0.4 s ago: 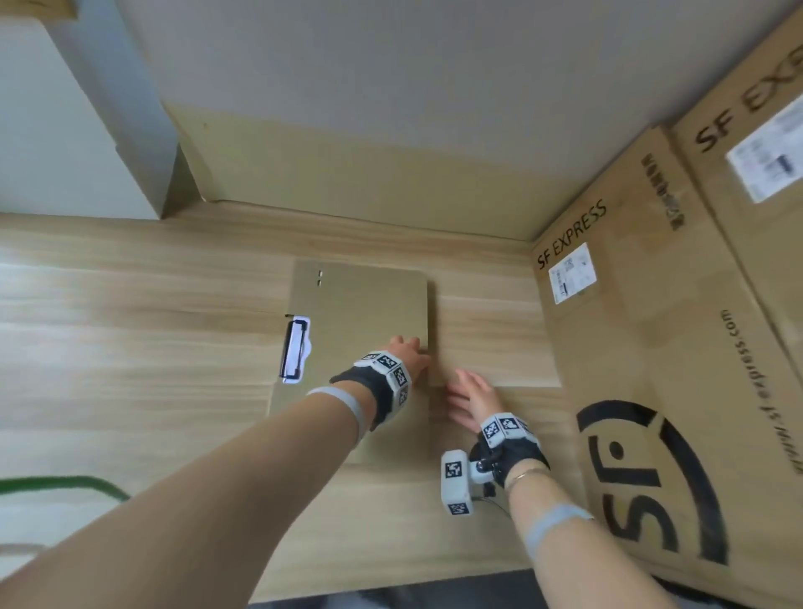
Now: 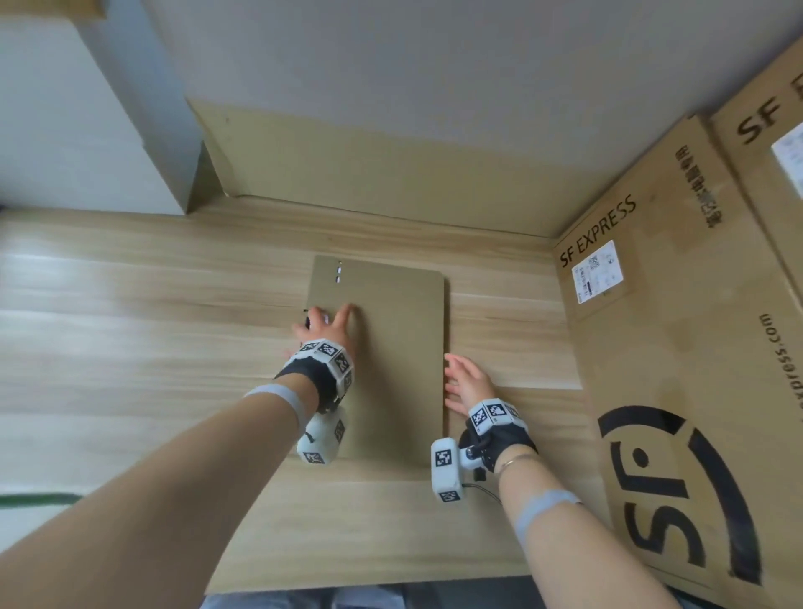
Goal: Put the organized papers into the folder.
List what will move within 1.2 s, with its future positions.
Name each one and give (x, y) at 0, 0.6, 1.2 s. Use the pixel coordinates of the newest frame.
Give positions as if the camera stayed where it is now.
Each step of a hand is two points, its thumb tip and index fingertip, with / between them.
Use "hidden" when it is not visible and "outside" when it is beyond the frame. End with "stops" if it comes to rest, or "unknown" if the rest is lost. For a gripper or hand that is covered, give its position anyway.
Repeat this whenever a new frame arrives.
tan folder with white clip: (375, 357) (352, 352) (260, 291)
left hand: (337, 347)/(350, 309) (307, 344)/(297, 346) (208, 295)/(205, 299)
right hand: (450, 361)/(443, 357) (420, 368)/(428, 354) (331, 325)/(345, 323)

